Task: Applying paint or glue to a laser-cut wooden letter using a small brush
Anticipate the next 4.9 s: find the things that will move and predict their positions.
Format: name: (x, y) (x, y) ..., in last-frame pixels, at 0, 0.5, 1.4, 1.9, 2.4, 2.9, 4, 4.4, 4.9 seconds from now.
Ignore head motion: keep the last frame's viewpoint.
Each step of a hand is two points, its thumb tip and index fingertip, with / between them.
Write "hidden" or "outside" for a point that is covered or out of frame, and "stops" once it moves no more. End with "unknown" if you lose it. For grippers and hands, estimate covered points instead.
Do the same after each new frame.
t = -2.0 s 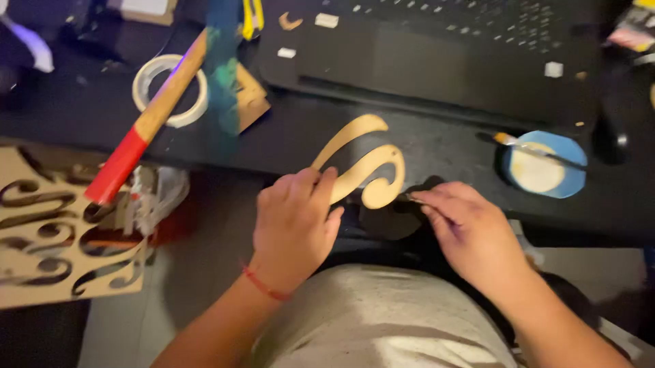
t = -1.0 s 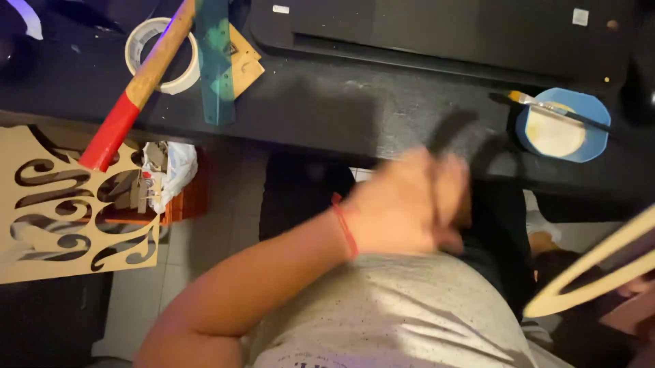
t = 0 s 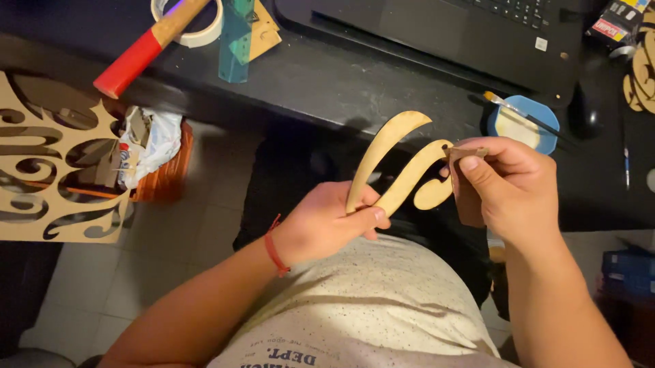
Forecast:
laser-cut wooden script letter: (401, 182) (360, 172) (379, 180) (385, 186) (409, 203) (415, 213) (422, 189) (420, 193) (413, 185)
folded reddish-brown sandpaper: (466, 186) (407, 218) (444, 226) (427, 204) (473, 156) (431, 195) (472, 279) (454, 258) (445, 222)
left hand: (382, 211)/(384, 222) (388, 180)/(391, 169) (392, 195)/(380, 225) (379, 179)/(360, 201) (400, 204)/(365, 220) (413, 217)/(386, 224) (436, 223)/(460, 226) (406, 172)/(408, 126) (405, 169)/(381, 182)
right hand: (463, 157)/(460, 151) (397, 205)/(394, 196) (444, 208)/(437, 203) (441, 208)/(427, 201) (476, 154)/(470, 151) (431, 188)/(442, 179) (471, 231)/(470, 227) (463, 228)/(457, 225) (463, 202)/(445, 177)

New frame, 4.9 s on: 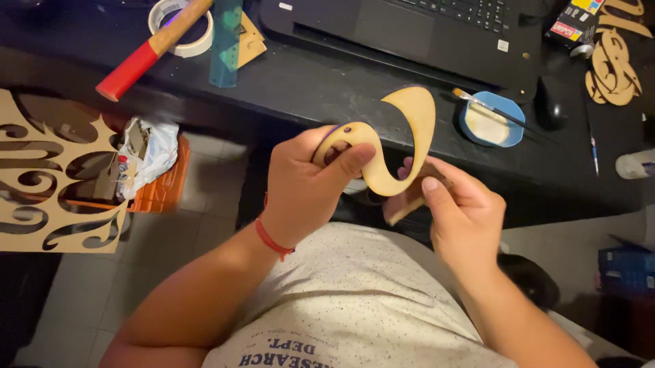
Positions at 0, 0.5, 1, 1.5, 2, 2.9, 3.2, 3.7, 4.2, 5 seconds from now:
laser-cut wooden script letter: (379, 164) (393, 172) (364, 163) (380, 177) (389, 181) (394, 189) (390, 182) (369, 140) (438, 96) (334, 183)
folded reddish-brown sandpaper: (411, 198) (444, 151) (397, 211) (418, 229) (444, 251) (433, 214) (425, 159) (427, 177) (429, 194) (359, 219)
left hand: (370, 149)/(351, 163) (382, 174)/(385, 163) (348, 142)/(340, 134) (369, 141)/(378, 138) (386, 149)/(381, 150) (382, 148)/(381, 148) (377, 145)/(378, 152) (344, 107)/(347, 121) (353, 137)/(356, 174) (344, 212)/(341, 209)
right hand: (425, 178)/(411, 159) (449, 150)/(457, 119) (427, 179)/(407, 167) (431, 212)/(411, 217) (436, 185)/(433, 198) (457, 183)/(432, 197) (427, 161)/(437, 152) (421, 216)/(412, 218) (438, 167)/(439, 165) (359, 217)/(354, 212)

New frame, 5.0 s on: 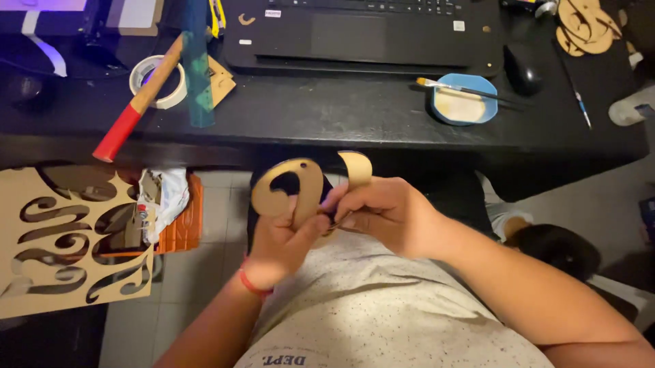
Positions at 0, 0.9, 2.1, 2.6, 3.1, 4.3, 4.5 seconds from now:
laser-cut wooden script letter: (310, 194) (546, 201) (433, 180) (403, 198) (420, 212) (456, 152) (420, 122)
folded reddish-brown sandpaper: (336, 223) hidden (454, 229) (494, 191) (505, 205) (448, 244) (451, 238)
left hand: (328, 219)/(326, 217) (355, 156)/(348, 118) (420, 227)/(425, 231) (374, 228)/(354, 240) (371, 234)/(376, 246) (407, 209)/(405, 233) (390, 201)/(392, 231)
right hand: (335, 221)/(329, 218) (585, 217)/(587, 224) (463, 204)/(452, 211) (500, 149)/(512, 154) (520, 170)/(523, 155) (426, 208)/(424, 194) (456, 177)/(423, 181)

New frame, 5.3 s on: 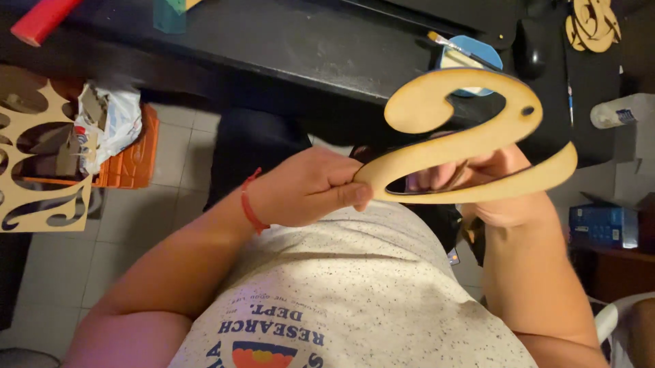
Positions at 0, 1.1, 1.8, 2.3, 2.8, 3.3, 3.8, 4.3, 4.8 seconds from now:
laser-cut wooden script letter: (466, 145) (439, 78) (393, 100) (399, 94) (341, 98) (330, 154) (363, 139) (380, 150) (380, 144)
folded reddish-brown sandpaper: (450, 178) (424, 187) (374, 219) (376, 210) (525, 132) (428, 209) (437, 199) (449, 204) (445, 197)
left hand: (369, 192)/(362, 208) (362, 169)/(359, 192) (386, 181)/(354, 206) (360, 183)/(317, 192) (309, 184)/(297, 206) (342, 191)/(337, 210) (361, 190)/(348, 214) (357, 185)/(345, 203) (358, 177)/(337, 208)
right hand: (442, 177)/(437, 187) (440, 187)/(408, 143) (375, 167)/(376, 161) (362, 167)/(371, 159) outside (363, 177)/(355, 187) (407, 147)/(397, 149) (451, 158)/(452, 159) (426, 158)/(433, 173)

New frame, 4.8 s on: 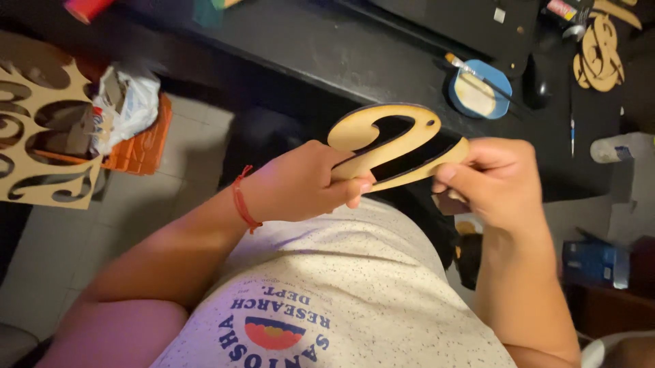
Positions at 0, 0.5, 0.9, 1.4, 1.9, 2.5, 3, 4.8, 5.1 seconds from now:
laser-cut wooden script letter: (394, 149) (389, 152) (400, 126) (362, 113) (329, 80) (329, 84) (343, 74) (369, 74) (364, 83)
folded reddish-brown sandpaper: (450, 202) (433, 211) (423, 216) (445, 223) (612, 78) (538, 23) (532, 31) stops
flat paintbrush with black handle: (486, 82) (486, 82) (486, 82) (486, 82) (486, 82) (486, 82) (542, 54) hidden (557, 93)
left hand: (370, 178)/(348, 205) (375, 148)/(368, 157) (388, 201)/(406, 164) (322, 110)/(331, 115) (295, 103)/(306, 91) (296, 80)/(306, 74) (307, 69)/(319, 64) (356, 88)/(371, 49) (351, 100)/(352, 50)
right hand: (435, 167)/(440, 181) (405, 181)/(410, 203) (398, 153)/(402, 184) (471, 188)/(449, 173) (642, 51)/outside (544, 44)/(539, 37) (534, 83)/(543, 48) unknown

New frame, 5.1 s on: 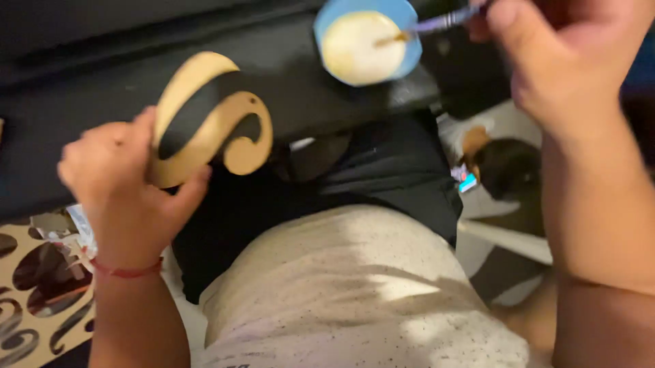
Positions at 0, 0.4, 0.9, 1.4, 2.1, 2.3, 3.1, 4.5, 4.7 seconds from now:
laser-cut wooden script letter: (205, 135) (186, 146) (177, 153) (204, 143) (210, 223) (226, 243) (242, 266) (256, 303) (245, 302)
flat paintbrush with black handle: (466, 14) outside outside (482, 0) outside (530, 116) (514, 192) (565, 204) (523, 247)
left hand: (204, 171)/(151, 111) (182, 182)/(122, 126) (184, 187)/(107, 127) (211, 172)/(154, 138) (234, 282)/(270, 259) (223, 299)/(277, 279) (237, 323)/(287, 305) (240, 367)/(295, 343) (237, 362)/(288, 343)
right hand: outside outside outside outside/(468, 5) outside/(547, 1) (556, 196)/(551, 153) (482, 280)/(501, 263) (560, 340)/(571, 286) (513, 334)/(513, 312)

